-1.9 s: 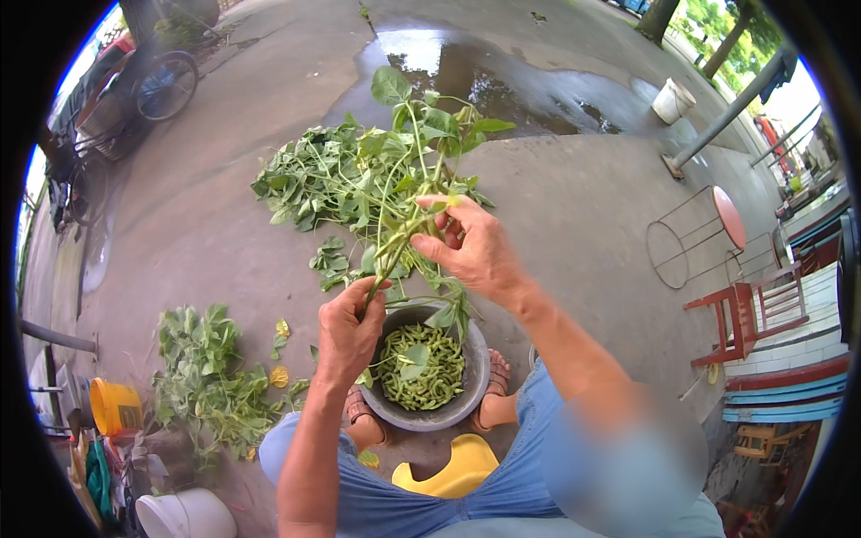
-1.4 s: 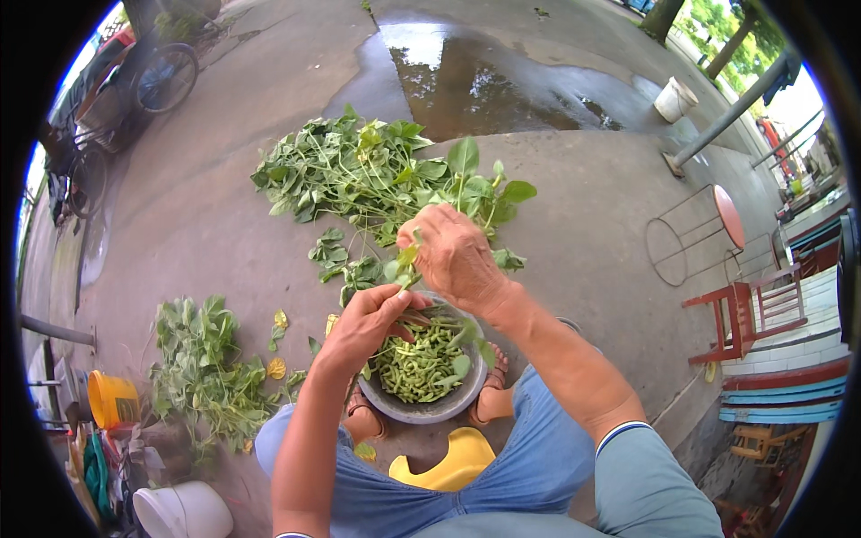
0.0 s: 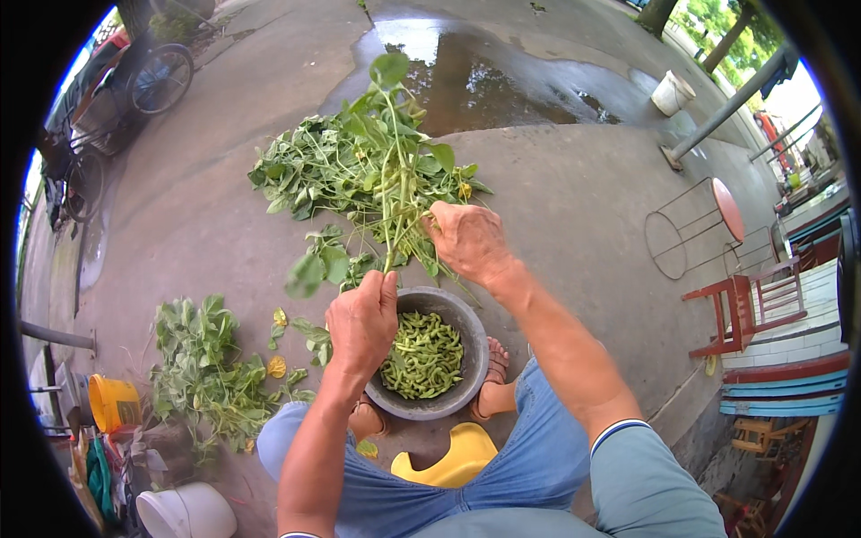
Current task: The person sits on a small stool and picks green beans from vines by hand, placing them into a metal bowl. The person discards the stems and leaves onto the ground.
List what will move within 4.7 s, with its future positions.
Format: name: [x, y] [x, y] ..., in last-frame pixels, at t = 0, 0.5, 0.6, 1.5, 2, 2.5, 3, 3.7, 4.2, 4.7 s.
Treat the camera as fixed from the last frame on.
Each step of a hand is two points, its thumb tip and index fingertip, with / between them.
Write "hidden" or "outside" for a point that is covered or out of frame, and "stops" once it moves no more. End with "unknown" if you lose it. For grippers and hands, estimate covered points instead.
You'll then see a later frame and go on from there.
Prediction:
leafy bean stalk with long branches: [400, 202] [404, 209] [409, 222] [385, 234] [405, 221] [407, 225] [372, 224] [408, 217] [382, 211] [363, 176]
left hand: [393, 279]/[377, 300] [397, 276]/[383, 297] [403, 277]/[388, 297] [361, 287]/[360, 283] [367, 274]/[359, 302] [384, 276]/[395, 312] [350, 284]/[347, 315] [382, 288]/[367, 311] [342, 279]/[335, 318] [312, 273]/[314, 319]
right hand: [425, 225]/[441, 227] [423, 226]/[435, 231] [431, 224]/[443, 228] [438, 324]/[454, 321] [404, 268]/[415, 268] [417, 256]/[431, 252] [496, 202]/[501, 211] [419, 253]/[431, 254] [469, 240]/[477, 249] [424, 212]/[423, 209]

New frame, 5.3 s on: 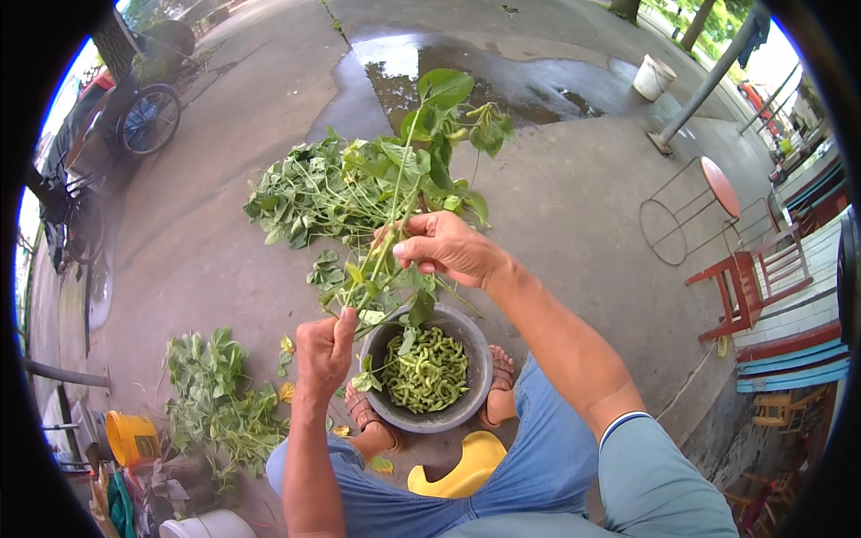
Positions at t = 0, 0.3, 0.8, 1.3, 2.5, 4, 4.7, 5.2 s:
leafy bean stalk with long branches: [397, 222] [406, 229] [411, 231] [392, 238] [387, 226] [391, 220] [368, 237] [318, 248]
left hand: [349, 312]/[333, 346] [351, 312]/[334, 342] [377, 316]/[373, 328] [389, 298]/[376, 327] [349, 309]/[342, 354] [348, 315]/[338, 328] [346, 281]/[338, 266] [315, 282]/[323, 275]
right hand: [397, 255]/[380, 241] [393, 255]/[389, 250] [385, 251]/[409, 258] [385, 259]/[404, 259] [402, 224]/[404, 248] [408, 197]/[400, 218] [346, 281]/[334, 295] [349, 279]/[366, 308]

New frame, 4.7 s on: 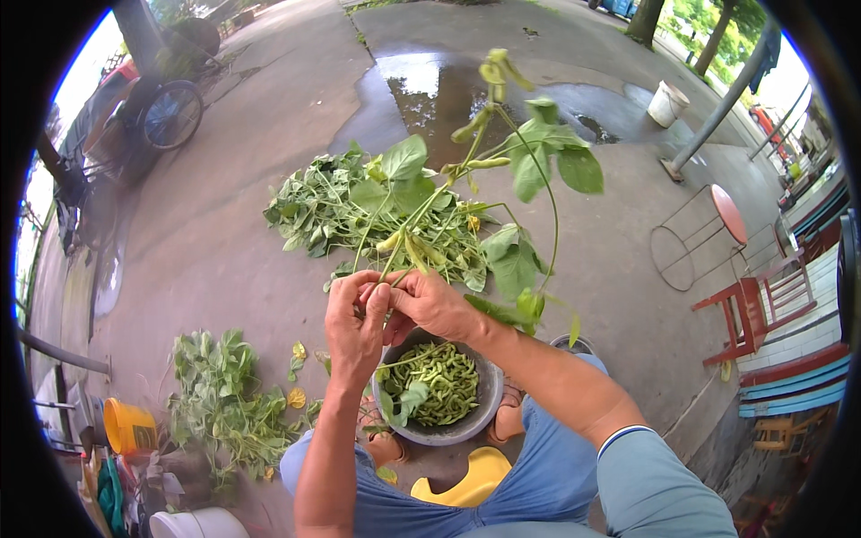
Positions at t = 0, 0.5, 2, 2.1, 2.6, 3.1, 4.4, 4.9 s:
leafy bean stalk with long branches: [401, 249] [353, 255] [436, 269] [438, 268] [421, 271] [413, 289] [411, 249] [434, 278]
left hand: [377, 289]/[369, 274] [349, 287]/[355, 281] [406, 314]/[406, 300] [410, 315]/[411, 302] [415, 301]/[396, 322] [412, 301]/[399, 319] [363, 282]/[346, 322] [387, 299]/[359, 328]
right hand: [379, 289]/[364, 302] [379, 288]/[392, 317] [434, 281]/[402, 248] [437, 280]/[409, 264] [419, 279]/[437, 277] [413, 284]/[428, 282] [481, 184]/[460, 195] [467, 282]/[453, 226]

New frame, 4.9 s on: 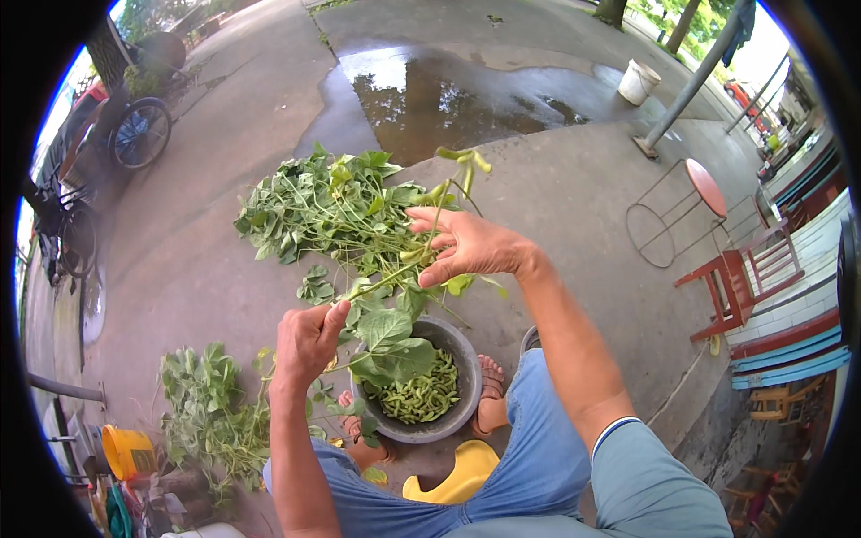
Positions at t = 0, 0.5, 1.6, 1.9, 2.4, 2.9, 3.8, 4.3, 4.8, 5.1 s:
leafy bean stalk with long branches: [390, 278] [382, 276] [395, 317] [398, 320] [396, 317] [390, 319] [338, 311] [346, 287] [359, 299] [338, 310]
left hand: [345, 303]/[322, 334] [350, 306]/[324, 330] [390, 326]/[360, 345] [393, 328]/[365, 345] [382, 319]/[356, 348] [381, 320]/[354, 352] [340, 324]/[328, 349] [323, 322]/[309, 351] [361, 315]/[353, 306] [335, 303]/[338, 307]
right hand: [419, 280]/[407, 222] [420, 269]/[439, 261] [408, 305]/[447, 304] [421, 305]/[434, 299] [409, 295]/[406, 295] [391, 271]/[398, 268] [408, 264]/[419, 278] [391, 284]/[394, 285] [352, 294]/[353, 316] [368, 317]/[382, 329]

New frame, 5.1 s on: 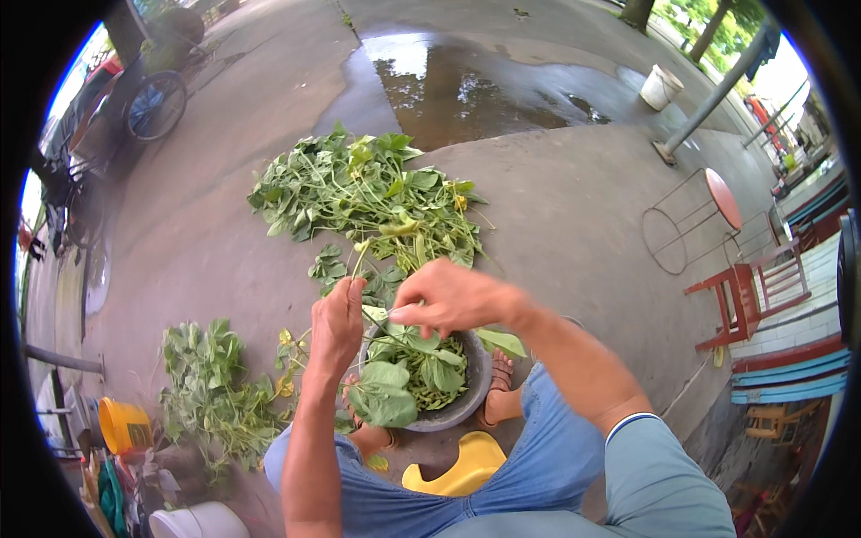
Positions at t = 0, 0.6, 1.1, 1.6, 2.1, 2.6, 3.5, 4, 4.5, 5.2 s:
leafy bean stalk with long branches: [359, 289] [370, 276] [378, 297] [391, 326] [371, 333] [364, 342] [314, 258] [238, 276] [381, 163] [364, 238]
left hand: [357, 282]/[359, 286] [367, 290]/[369, 299] [382, 303]/[371, 315] [434, 317]/[416, 332] [407, 327]/[392, 339] [412, 322]/[400, 334] [229, 253]/[259, 265] [178, 264]/[207, 255] [198, 401]/[206, 395] [290, 433]/[302, 437]
right hand: [394, 297]/[406, 311] [418, 255]/[404, 218] [420, 229]/[413, 225] [450, 200]/[448, 218] [398, 297]/[423, 298] [411, 244]/[413, 262] [368, 383]/[363, 353] [341, 372]/[328, 349] [346, 139]/[356, 148] [421, 260]/[423, 259]

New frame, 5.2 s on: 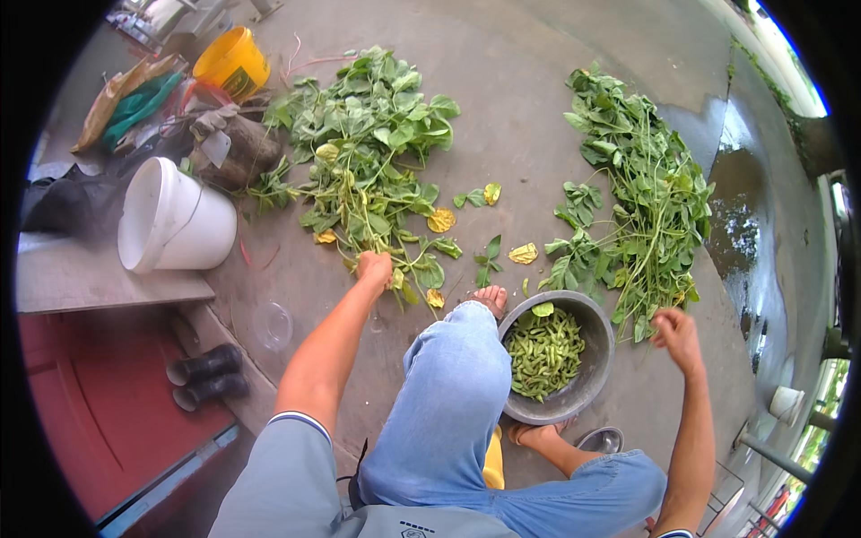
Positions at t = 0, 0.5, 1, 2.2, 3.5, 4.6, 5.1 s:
bean stalk with dense pod clusters: [361, 202] [194, 40] [704, 123] [731, 345] [741, 287] [776, 328] [770, 329]
left hand: [385, 252]/[387, 265] [142, 161]/[146, 208] [601, 221]/[561, 283] [668, 347]/[660, 344] [698, 319]/[666, 325] [717, 343]/[678, 364] [694, 359]/[673, 367]
right hand: [661, 319]/[657, 317] [653, 356]/[650, 355] [688, 370]/[674, 359] [692, 364]/[700, 349] [656, 356]/[651, 366] [762, 352]/[748, 346] [742, 359]/[726, 357]

